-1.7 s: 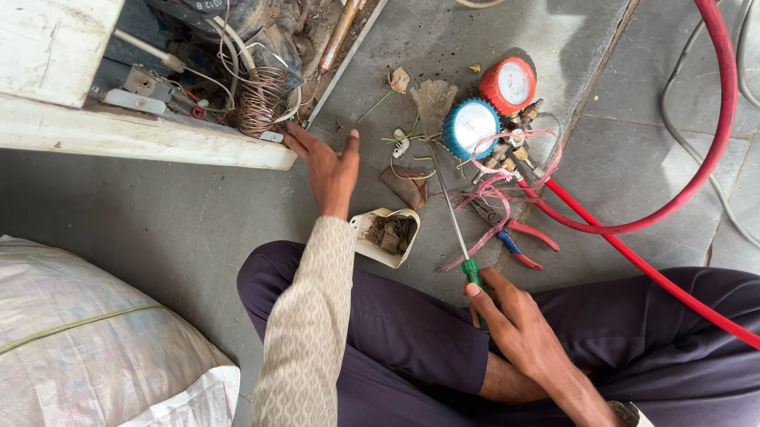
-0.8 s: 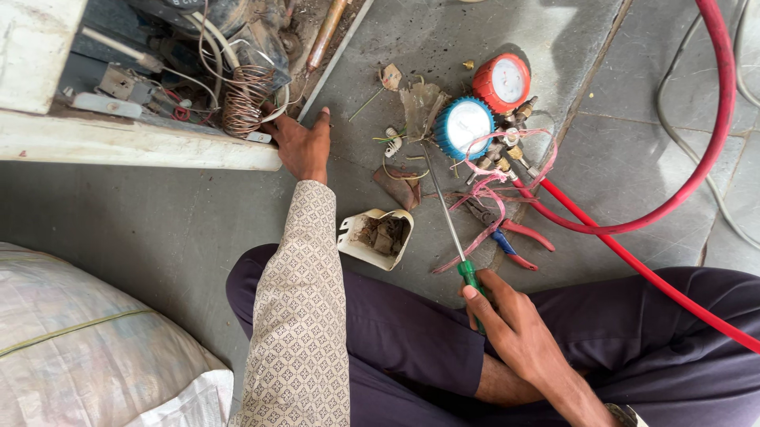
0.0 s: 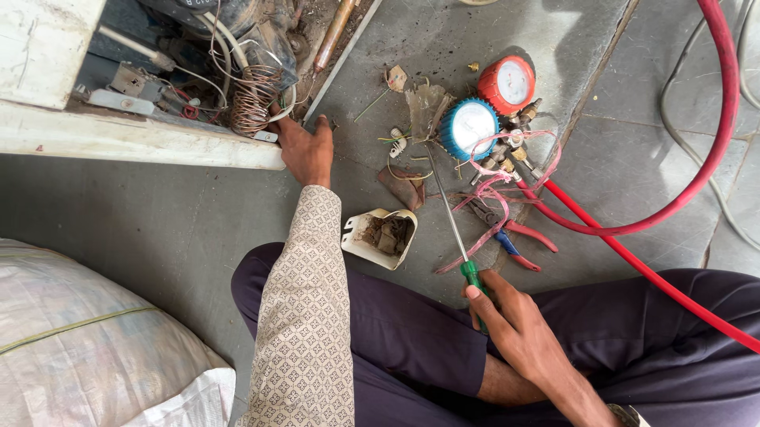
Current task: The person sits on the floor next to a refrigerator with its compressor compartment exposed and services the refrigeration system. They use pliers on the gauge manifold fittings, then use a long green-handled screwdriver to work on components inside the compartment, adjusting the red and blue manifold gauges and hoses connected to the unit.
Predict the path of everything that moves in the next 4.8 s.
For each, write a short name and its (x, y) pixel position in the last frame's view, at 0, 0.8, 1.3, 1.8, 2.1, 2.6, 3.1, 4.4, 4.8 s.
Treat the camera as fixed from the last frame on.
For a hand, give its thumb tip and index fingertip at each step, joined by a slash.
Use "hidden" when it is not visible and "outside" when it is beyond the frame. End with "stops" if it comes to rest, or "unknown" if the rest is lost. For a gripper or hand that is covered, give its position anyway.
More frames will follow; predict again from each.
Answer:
long green-handled screwdriver: (460, 243) (459, 244) (459, 245) (458, 236) (453, 264) (482, 251) (516, 241) (485, 236) (478, 240)
pile of dry leaves and wire scraps: (414, 139) (414, 139) (414, 139) (414, 139) (414, 139) (408, 121) (378, 136) (287, 183) (298, 177)
small tan dry leaf piece: (395, 78) (395, 78) (395, 78) (395, 78) (395, 78) (395, 78) (395, 78) (359, 82) (326, 150)
left hand: (323, 115)/(267, 97) (379, 135)/(314, 130) (366, 145)/(309, 129) (374, 143)/(308, 129) (405, 187)/(354, 129) (420, 173)/(389, 68) (372, 160)/(380, 124) (402, 138)/(382, 71) (371, 186)/(343, 146)
right hand: (471, 289)/(478, 304) (472, 290)/(475, 302) (472, 290)/(475, 300) (472, 288)/(460, 292) (468, 318)/(459, 321) (497, 325)/(486, 319) (521, 316)/(503, 308) (498, 310)/(484, 301) (491, 308)/(479, 303)

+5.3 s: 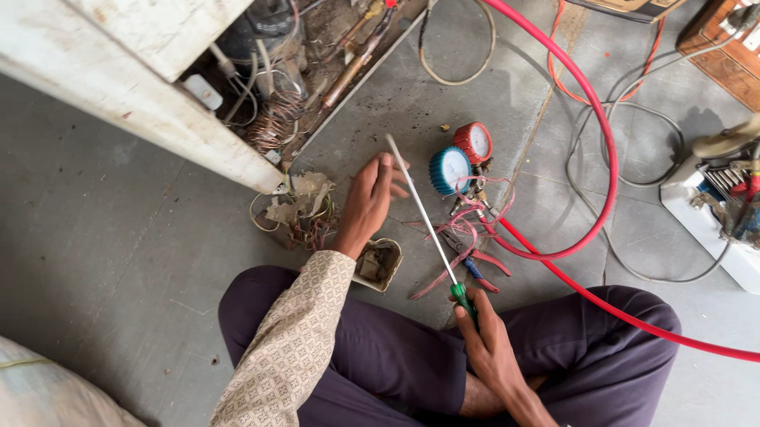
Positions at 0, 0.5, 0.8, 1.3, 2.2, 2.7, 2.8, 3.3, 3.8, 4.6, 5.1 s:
long green-handled screwdriver: (443, 254) (372, 256) (362, 255) (344, 274) (336, 263) (362, 245) (368, 249) (370, 231) (376, 225) (364, 213) (368, 224)
left hand: (387, 158)/(404, 170) (292, 185)/(311, 169) (288, 182)/(290, 163) (227, 169)/(247, 149) (220, 141)/(213, 99) (234, 139)/(225, 100) (240, 140)/(230, 103) (237, 137)/(242, 104) (240, 141)/(284, 110) (285, 131)/(358, 152) unknown
right hand: (458, 307)/(455, 296) (407, 290)/(401, 304) (392, 284)/(383, 305) (412, 322)/(393, 349) (403, 310)/(378, 338) (443, 281)/(417, 321) (436, 281)/(415, 312) (417, 300)/(429, 251) (471, 280)/(433, 247) (477, 290)/(446, 259) unknown

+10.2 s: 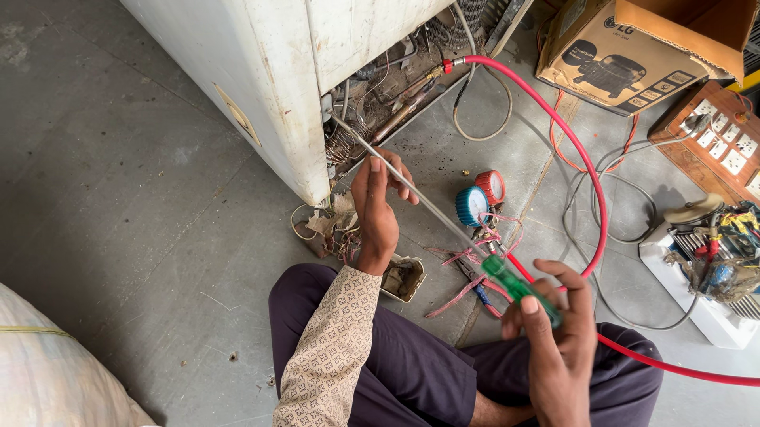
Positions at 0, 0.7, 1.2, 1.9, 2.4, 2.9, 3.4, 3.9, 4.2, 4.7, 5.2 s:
left hand: (373, 161)/(398, 172) (393, 159)/(402, 191) (380, 159)/(400, 186) (375, 162)/(397, 186) (376, 164)/(400, 181) (371, 164)/(397, 177) (365, 154)/(387, 171) (363, 157)/(386, 158) (361, 152)/(382, 148) (359, 152)/(330, 115) (356, 154)/(328, 117)
right hand: (532, 295)/(534, 267) (553, 292)/(522, 273) (538, 296)/(506, 272) (508, 292)/(499, 263) (507, 295)/(494, 266) (512, 292)/(499, 264) (510, 287)/(474, 270) (502, 291)/(496, 256) (528, 280)/(485, 256) (510, 290)/(508, 261) (518, 287)/(518, 261)

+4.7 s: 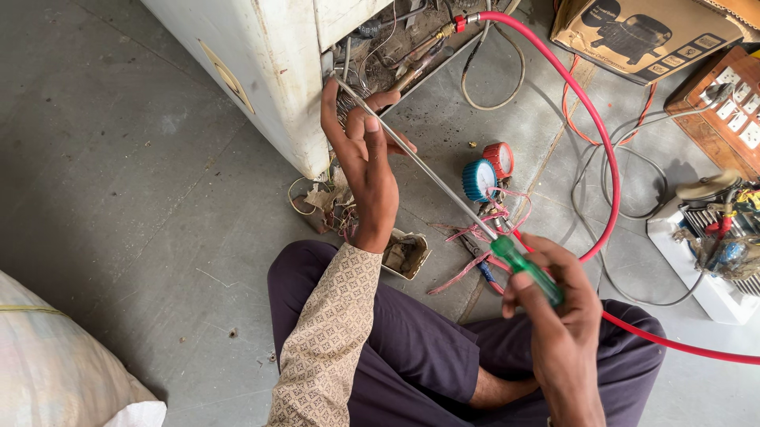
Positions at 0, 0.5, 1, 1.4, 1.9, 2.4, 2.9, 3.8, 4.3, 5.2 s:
left hand: (366, 119)/(332, 76) (363, 121)/(330, 79) (366, 121)/(331, 79) (365, 121)/(330, 78) (365, 121)/(330, 80) (363, 120)/(330, 78) (363, 121)/(330, 79) (363, 121)/(330, 78) (366, 125)/(345, 81) (422, 137)/(424, 191)
right hand: (528, 272)/(525, 241) (539, 270)/(538, 242) (532, 274)/(525, 245) (548, 278)/(524, 254) (551, 264)/(527, 246) (526, 272)/(531, 245) (552, 265)/(527, 250) (531, 275)/(530, 247) (518, 273)/(541, 238) (599, 276)/(534, 245)

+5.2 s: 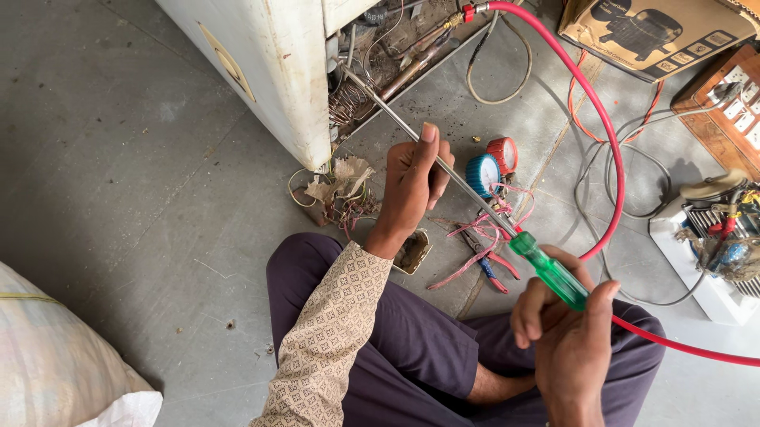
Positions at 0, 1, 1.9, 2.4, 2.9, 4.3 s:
long green-handled screwdriver: (481, 202) (474, 203) (467, 209) (468, 209) (472, 207) (475, 208)
left hand: (429, 129)/(429, 184) (412, 125)/(432, 166) (402, 120)/(422, 169) (398, 119)/(423, 167) (396, 119)/(424, 164) (356, 69)/(362, 55)
right hand: (609, 275)/(542, 242) (566, 284)/(549, 244) (590, 288)/(536, 250) (552, 283)/(535, 249) (541, 292)/(532, 256) (523, 283)/(515, 254)

